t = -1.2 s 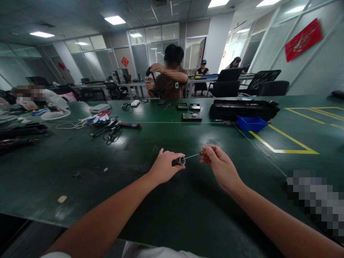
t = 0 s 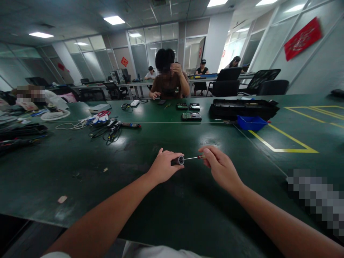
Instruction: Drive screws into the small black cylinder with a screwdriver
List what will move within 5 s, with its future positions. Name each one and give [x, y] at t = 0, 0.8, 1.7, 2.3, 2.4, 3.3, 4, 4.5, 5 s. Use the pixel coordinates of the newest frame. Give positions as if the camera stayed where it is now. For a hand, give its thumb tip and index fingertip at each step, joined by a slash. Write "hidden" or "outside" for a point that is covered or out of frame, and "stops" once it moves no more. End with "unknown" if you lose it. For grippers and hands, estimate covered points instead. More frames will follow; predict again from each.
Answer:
small black cylinder with silver rim: [178, 161] [177, 159] [178, 159] [178, 161] [178, 161] [178, 161] [179, 161] [177, 159] [177, 153]
small red-handled screwdriver: [199, 157] [200, 153] [199, 154] [199, 158] [199, 158] [199, 156] [200, 158] [203, 153] [209, 143]
left hand: [183, 167]/[184, 156] [181, 164]/[183, 155] [183, 165]/[184, 155] [183, 167]/[184, 156] [183, 167]/[185, 156] [182, 167]/[184, 156] [183, 167]/[184, 156] [180, 163]/[182, 154] [181, 156]/[182, 149]
right hand: [204, 151]/[198, 152] [207, 146]/[203, 150] [205, 148]/[201, 151] [204, 152]/[197, 151] [203, 150]/[197, 152] [202, 150]/[201, 152] [204, 150]/[199, 149] [209, 144]/[206, 149] [220, 138]/[215, 140]

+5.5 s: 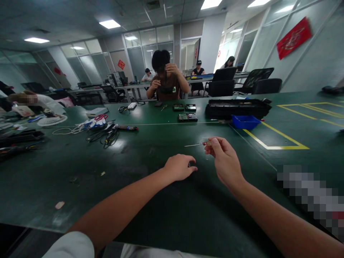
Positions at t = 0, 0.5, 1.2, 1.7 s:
left hand: [198, 170]/[196, 164] [197, 169]/[195, 167] [195, 170]/[194, 167] [172, 154]/[172, 155]

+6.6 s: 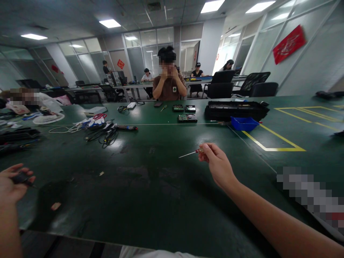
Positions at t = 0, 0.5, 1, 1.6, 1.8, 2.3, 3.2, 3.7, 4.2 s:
small black cylinder with silver rim: hidden [40, 165] [141, 142] [176, 162] stops
small red-handled screwdriver: [196, 151] [196, 151] [196, 155] [198, 157] [197, 156] [197, 154] [196, 153] [193, 157] [194, 159]
right hand: [203, 144]/[198, 147] [201, 145]/[197, 147] [200, 148]/[196, 149] [205, 152]/[201, 150] [202, 152]/[199, 150] [201, 151]/[199, 148] [199, 149]/[199, 153] [195, 156]/[196, 155] [198, 156]/[194, 153]

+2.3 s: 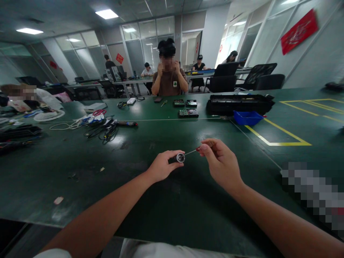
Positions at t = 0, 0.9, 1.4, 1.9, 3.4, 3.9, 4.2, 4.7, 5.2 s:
small red-handled screwdriver: [197, 149] [197, 149] [194, 152] [194, 154] [194, 158] [193, 157] [194, 158] [200, 150] [197, 150]
right hand: [201, 146]/[200, 144] [200, 144]/[200, 148] [196, 152]/[196, 150] [198, 151]/[194, 148] [195, 156]/[189, 145] [197, 156]/[192, 145] [197, 151]/[193, 153] [206, 139]/[202, 146] [200, 144]/[198, 149]

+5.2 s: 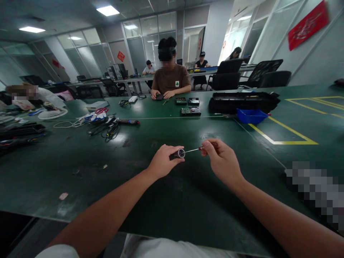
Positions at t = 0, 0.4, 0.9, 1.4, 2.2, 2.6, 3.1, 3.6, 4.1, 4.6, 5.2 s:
small red-handled screwdriver: [200, 148] [199, 152] [198, 154] [197, 154] [198, 152] [197, 152] [196, 153] [196, 155] [196, 153] [195, 151] [197, 154]
right hand: [203, 142]/[201, 147] [200, 147]/[199, 151] [201, 148]/[195, 145] [199, 150]/[197, 145] [201, 144]/[198, 151] [200, 148]/[194, 151] [198, 148]/[193, 146] [197, 150]/[193, 146] [198, 149]/[195, 145] [198, 150]/[193, 144] [200, 147]/[194, 147]

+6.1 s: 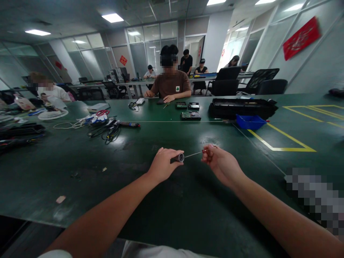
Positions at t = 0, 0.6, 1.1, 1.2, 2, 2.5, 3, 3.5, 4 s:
small red-handled screwdriver: [202, 152] [199, 153] [200, 154] [200, 154] [198, 158] [198, 159] [197, 157] [201, 154] [200, 154]
right hand: [208, 144]/[205, 149] [201, 148]/[199, 152] [202, 146]/[201, 157] [202, 146]/[203, 159] [200, 154]/[196, 147] [202, 153]/[197, 149] [199, 154]/[200, 156] [208, 146]/[204, 151] [205, 147]/[202, 151]

